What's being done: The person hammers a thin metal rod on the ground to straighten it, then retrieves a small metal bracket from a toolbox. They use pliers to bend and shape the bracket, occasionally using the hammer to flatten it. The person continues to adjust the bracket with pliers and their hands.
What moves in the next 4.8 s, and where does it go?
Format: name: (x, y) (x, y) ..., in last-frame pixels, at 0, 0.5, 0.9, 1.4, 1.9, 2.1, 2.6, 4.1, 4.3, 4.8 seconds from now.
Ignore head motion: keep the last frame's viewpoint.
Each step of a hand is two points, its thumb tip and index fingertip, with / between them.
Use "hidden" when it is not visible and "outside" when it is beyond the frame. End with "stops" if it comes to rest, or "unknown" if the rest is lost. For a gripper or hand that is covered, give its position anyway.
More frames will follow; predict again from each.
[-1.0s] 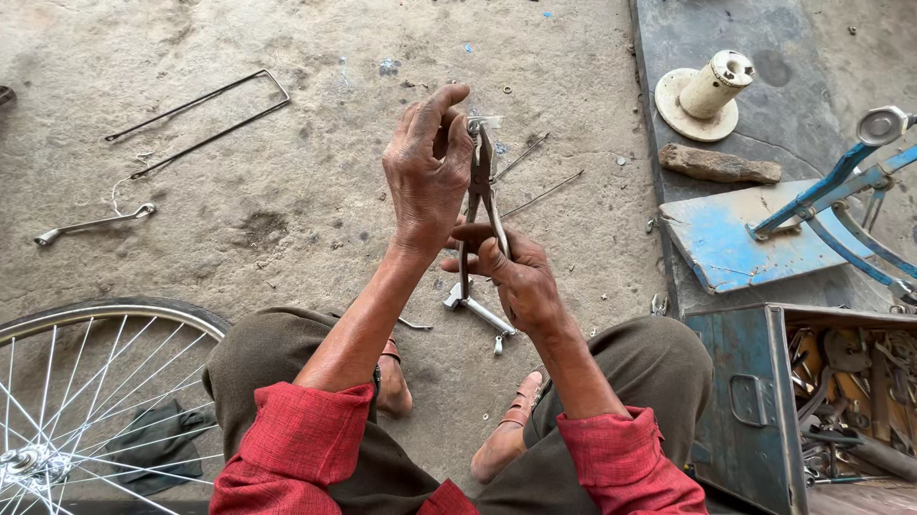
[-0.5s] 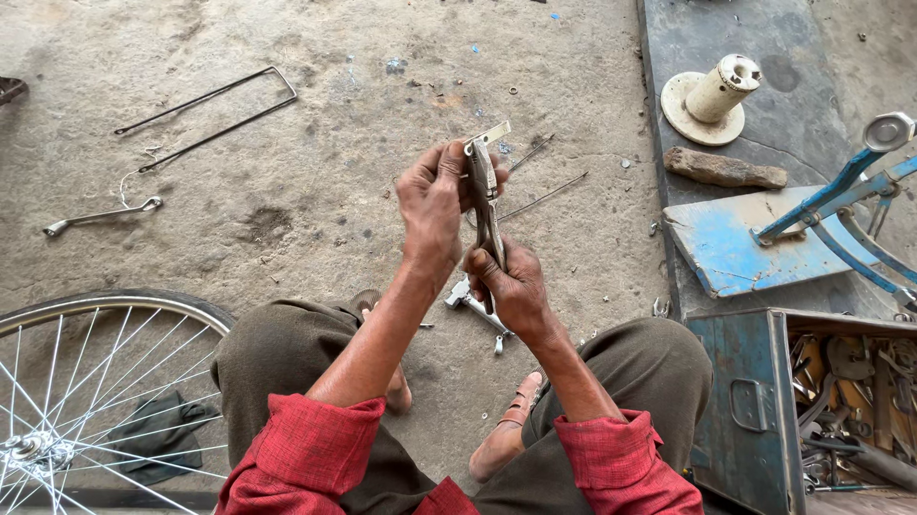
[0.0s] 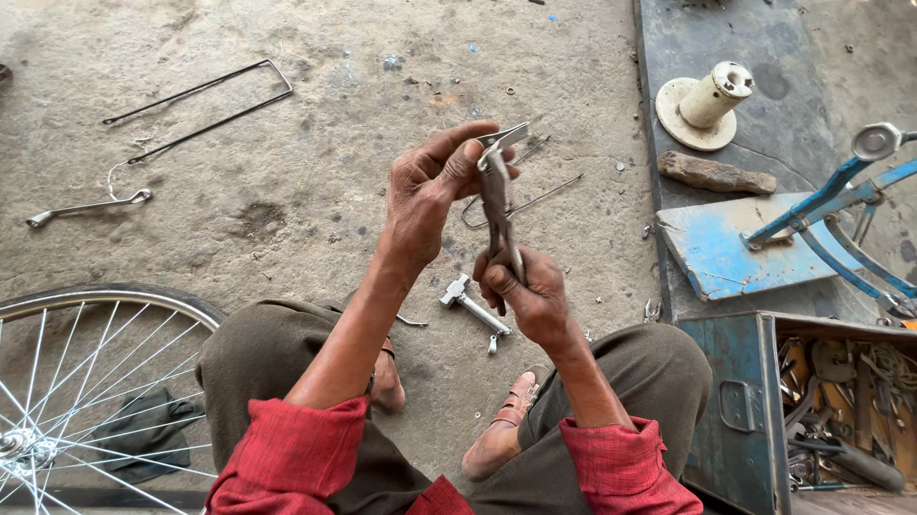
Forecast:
steel pliers: (497, 212) (517, 230) (521, 229) (511, 242) (519, 239) (512, 258) (531, 253) (533, 254) (529, 258) (515, 256)
small perforated metal bracket: (503, 137) (494, 172) (508, 170) (504, 173) (501, 190) (499, 183) (529, 209) (518, 198) (523, 208) (518, 196)
left hand: (468, 148)/(485, 133) (472, 167)/(486, 158) (484, 172)/(498, 161) (471, 159)/(479, 157) (470, 171)/(477, 167) (468, 173)/(477, 167) (486, 195)/(497, 192) (492, 186)/(502, 182) (491, 190)/(501, 187) (485, 181)/(494, 173)
right hand: (493, 271)/(482, 277) (519, 294)/(486, 253) (506, 282)/(495, 264) (497, 304)/(494, 301) (531, 307)/(494, 265) (533, 320)/(487, 281) (557, 322)/(494, 301) (513, 328)/(506, 319) (532, 342)/(495, 305) (497, 320)/(482, 293)

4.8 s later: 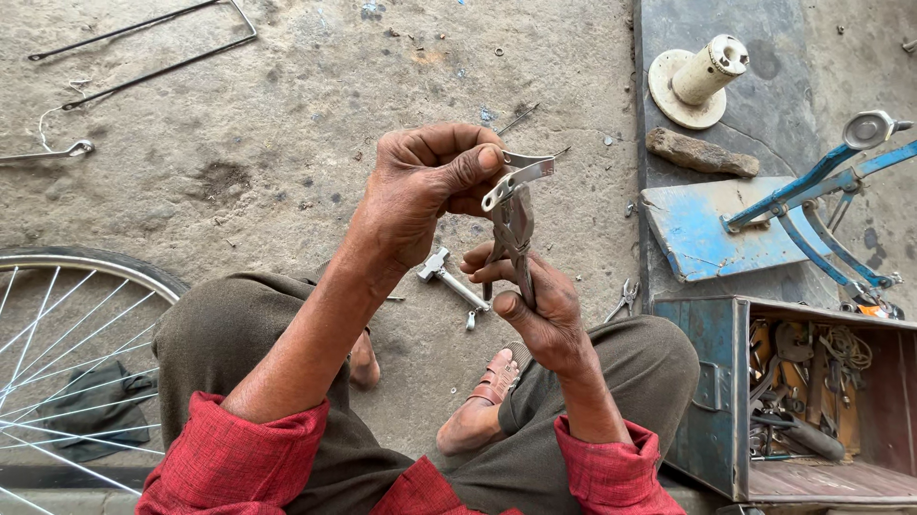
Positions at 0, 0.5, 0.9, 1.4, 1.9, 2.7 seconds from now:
steel pliers: (514, 237) (521, 226) (527, 222) (523, 217) stops
small perforated metal bracket: (523, 172) (514, 164) (510, 164) (500, 161) (498, 162) (492, 162)
left hand: (488, 153)/(498, 145) (481, 151)/(491, 143) (477, 148)/(488, 141) (471, 139)/(490, 134) stops
right hand: (494, 305)/(476, 275) (499, 275)/(493, 257) (501, 264)/(507, 260) (501, 256)/(511, 252) stops

